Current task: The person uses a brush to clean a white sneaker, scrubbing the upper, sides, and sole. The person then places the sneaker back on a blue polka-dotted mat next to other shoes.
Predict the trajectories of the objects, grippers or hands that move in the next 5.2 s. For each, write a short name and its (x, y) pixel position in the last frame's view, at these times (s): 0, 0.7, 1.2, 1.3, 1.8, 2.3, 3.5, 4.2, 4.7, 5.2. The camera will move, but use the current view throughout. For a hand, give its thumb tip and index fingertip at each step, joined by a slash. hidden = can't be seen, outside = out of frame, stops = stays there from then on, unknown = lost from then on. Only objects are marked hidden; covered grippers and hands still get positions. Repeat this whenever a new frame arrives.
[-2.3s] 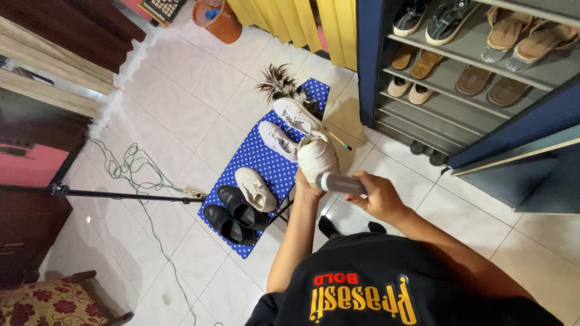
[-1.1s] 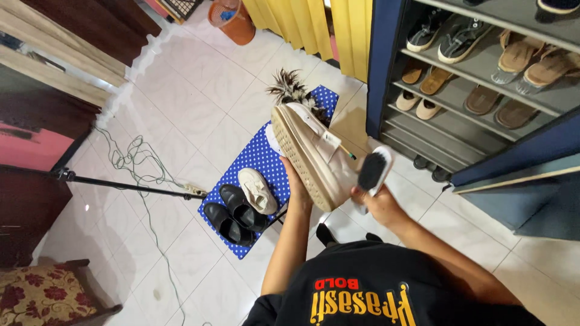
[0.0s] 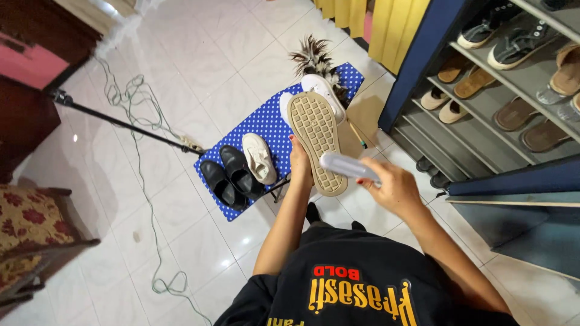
white sneaker with tan sole: (318, 142) (293, 131) (273, 121) (271, 121) (273, 123) (272, 129) (281, 140) (279, 138) (280, 143) (274, 138)
pale grey shoe brush: (350, 168) (328, 171) (303, 141) (296, 137) (267, 150) (262, 148) (281, 97) (296, 108) (273, 101) (292, 100)
left hand: (291, 137)/(310, 135) (267, 127)/(286, 124) (246, 117)/(265, 113) (244, 118)/(263, 113) (249, 121)/(265, 120) (247, 126)/(264, 125) (258, 129)/(274, 130) (257, 128)/(274, 129) (259, 127)/(275, 127) (250, 126)/(269, 126)
right hand: (355, 179)/(362, 161) (330, 181)/(343, 168) (305, 150)/(321, 141) (297, 146)/(314, 137) (268, 158)/(283, 147) (264, 156)/(280, 145) (279, 107)/(300, 106) (296, 114)/(314, 118) (273, 109)/(293, 106) (292, 105)/(311, 110)

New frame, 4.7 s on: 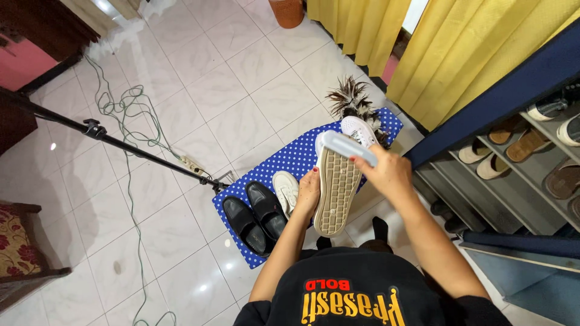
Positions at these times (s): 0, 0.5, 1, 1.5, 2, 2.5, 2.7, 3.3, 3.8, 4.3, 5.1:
white sneaker with tan sole: (337, 187) (334, 183) (337, 185) (340, 193) (330, 181) (335, 183) (346, 192) (340, 186) (341, 178) (337, 160) (362, 157)
pale grey shoe brush: (350, 149) (368, 150) (369, 148) (340, 163) (345, 189) (357, 173) (370, 143) (365, 137) (357, 145) (338, 207) (382, 212)
left hand: (316, 168)/(330, 169) (310, 167)/(328, 168) (315, 168)/(331, 170) (322, 173)/(335, 177) (307, 166)/(326, 166) (313, 168)/(330, 171) (325, 172)/(338, 178) (319, 167)/(332, 171) (318, 157)/(332, 160) (314, 147)/(332, 148) (343, 143)/(360, 146)
right hand: (352, 158)/(369, 157) (372, 157)/(386, 163) (373, 155)/(387, 162) (344, 172)/(360, 167) (351, 199)/(363, 188) (363, 184)/(379, 179) (371, 152)/(387, 154) (366, 149)/(383, 149) (360, 157)/(382, 156) (344, 218)/(355, 206) (388, 225)/(404, 218)

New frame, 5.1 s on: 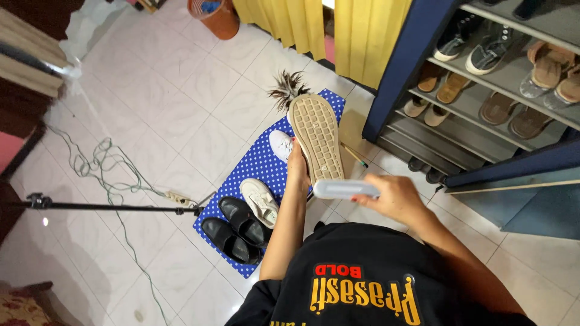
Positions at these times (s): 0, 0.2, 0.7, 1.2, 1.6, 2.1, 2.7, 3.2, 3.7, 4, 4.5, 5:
white sneaker with tan sole: (318, 143) (343, 149) (360, 155) (361, 164) (360, 170) (352, 157) (350, 152) (350, 152) (372, 177) (371, 184) (360, 173) (342, 156)
pale grey shoe brush: (345, 189) (359, 178) (399, 137) (397, 119) (386, 113) (383, 138) (367, 175) (366, 206) (397, 172) (405, 147) (364, 166) (358, 192)
left hand: (296, 137)/(313, 134) (320, 137)/(333, 135) (342, 137)/(357, 139) (342, 144)/(354, 148) (342, 147)/(353, 154) (333, 138)/(348, 141) (329, 139)/(343, 138) (328, 140)/(344, 140) (354, 153)/(366, 159) (356, 157)/(368, 162) (339, 152)/(350, 155) (321, 144)/(333, 142)
right hand: (352, 199)/(367, 187) (367, 190)/(379, 177) (401, 150)/(417, 147) (398, 130)/(417, 131) (387, 125)/(408, 128) (385, 150)/(402, 149) (370, 187)/(389, 182) (373, 216)/(388, 205) (403, 184)/(415, 180) (409, 161)/(422, 157) (369, 179)/(386, 171) (366, 202)/(382, 195)

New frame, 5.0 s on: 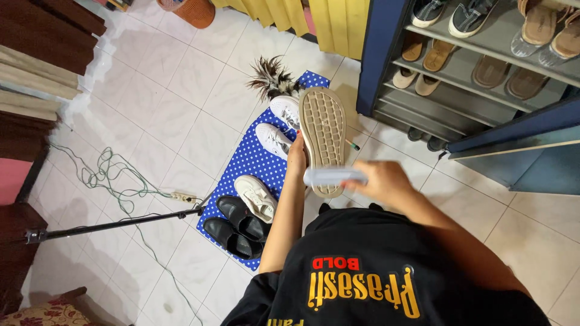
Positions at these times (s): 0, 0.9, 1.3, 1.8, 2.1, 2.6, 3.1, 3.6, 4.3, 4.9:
white sneaker with tan sole: (324, 140) (314, 141) (327, 138) (322, 139) (337, 148) (344, 157) (345, 156) (359, 163) (331, 136) (307, 124)
pale grey shoe brush: (335, 177) (358, 144) (356, 150) (353, 176) (349, 148) (340, 135) (353, 124) (380, 119) (378, 114) (365, 122)
left hand: (300, 131)/(312, 127) (301, 133)/(318, 125) (301, 134)/(323, 125) (305, 126)/(318, 122) (294, 136)/(321, 126) (339, 156)/(330, 132) (346, 165)/(331, 127) (354, 171)/(349, 135) (334, 148)/(352, 138) (323, 125)/(339, 119)
right hand: (343, 186)/(361, 176) (350, 170)/(354, 170) (356, 166)/(360, 158) (369, 192)/(359, 166) (366, 164)/(360, 138) (358, 153)/(355, 127) (369, 145)/(371, 117) (401, 140)/(397, 110) (389, 142)/(394, 115) (370, 141)/(381, 116)

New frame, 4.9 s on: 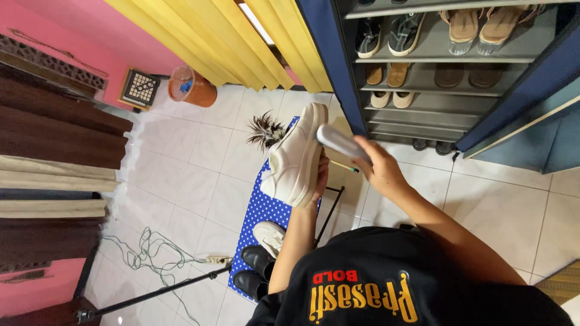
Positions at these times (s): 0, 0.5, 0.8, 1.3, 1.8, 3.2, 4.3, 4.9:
white sneaker with tan sole: (296, 157) (300, 152) (307, 153) (319, 156) (314, 166) (337, 189) (320, 174) (323, 181)
pale grey shoe brush: (343, 144) (343, 177) (325, 202) (323, 192) (339, 175) (361, 152) (329, 207) (351, 163)
left hand: (310, 155)/(325, 146) (302, 141)/(315, 132) (287, 144)/(314, 135) (297, 150)/(314, 142) (296, 156)/(312, 146) (312, 172)/(332, 170) (316, 169)/(335, 169) (309, 173)/(328, 171)
right hand: (353, 160)/(356, 136) (352, 195)/(352, 171) (349, 209)/(340, 192) (346, 203)/(334, 182) (355, 194)/(351, 167) (369, 169)/(373, 144) (339, 222)/(333, 201) (361, 180)/(365, 155)

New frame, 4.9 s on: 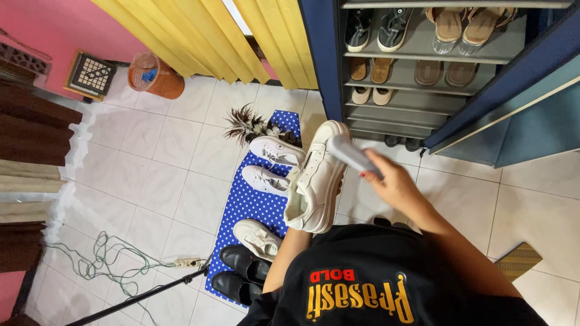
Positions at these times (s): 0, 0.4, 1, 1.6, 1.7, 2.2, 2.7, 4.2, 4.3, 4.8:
white sneaker with tan sole: (318, 177) (327, 183) (339, 189) (339, 190) (339, 184) (331, 186) (313, 184) (342, 193) (341, 193) (329, 193)
pale grey shoe brush: (353, 157) (363, 151) (346, 168) (359, 153) (340, 181) (342, 206) (342, 195) (357, 202) (351, 206) (349, 169)
left hand: (304, 169)/(322, 167) (307, 168)/(324, 166) (325, 180)/(335, 171) (317, 168)/(338, 165) (317, 169)/(335, 169) (309, 172)/(318, 164) (287, 174)/(289, 167) (321, 170)/(348, 175) (319, 171)/(345, 176) (306, 170)/(333, 171)
right hand: (364, 174)/(367, 149) (371, 170)/(378, 145) (360, 185)/(358, 159) (367, 170)/(372, 145) (355, 198)/(350, 171) (352, 220)/(351, 196) (347, 209)/(352, 188) (365, 218)/(369, 194) (358, 220)/(361, 197) (354, 184)/(361, 161)

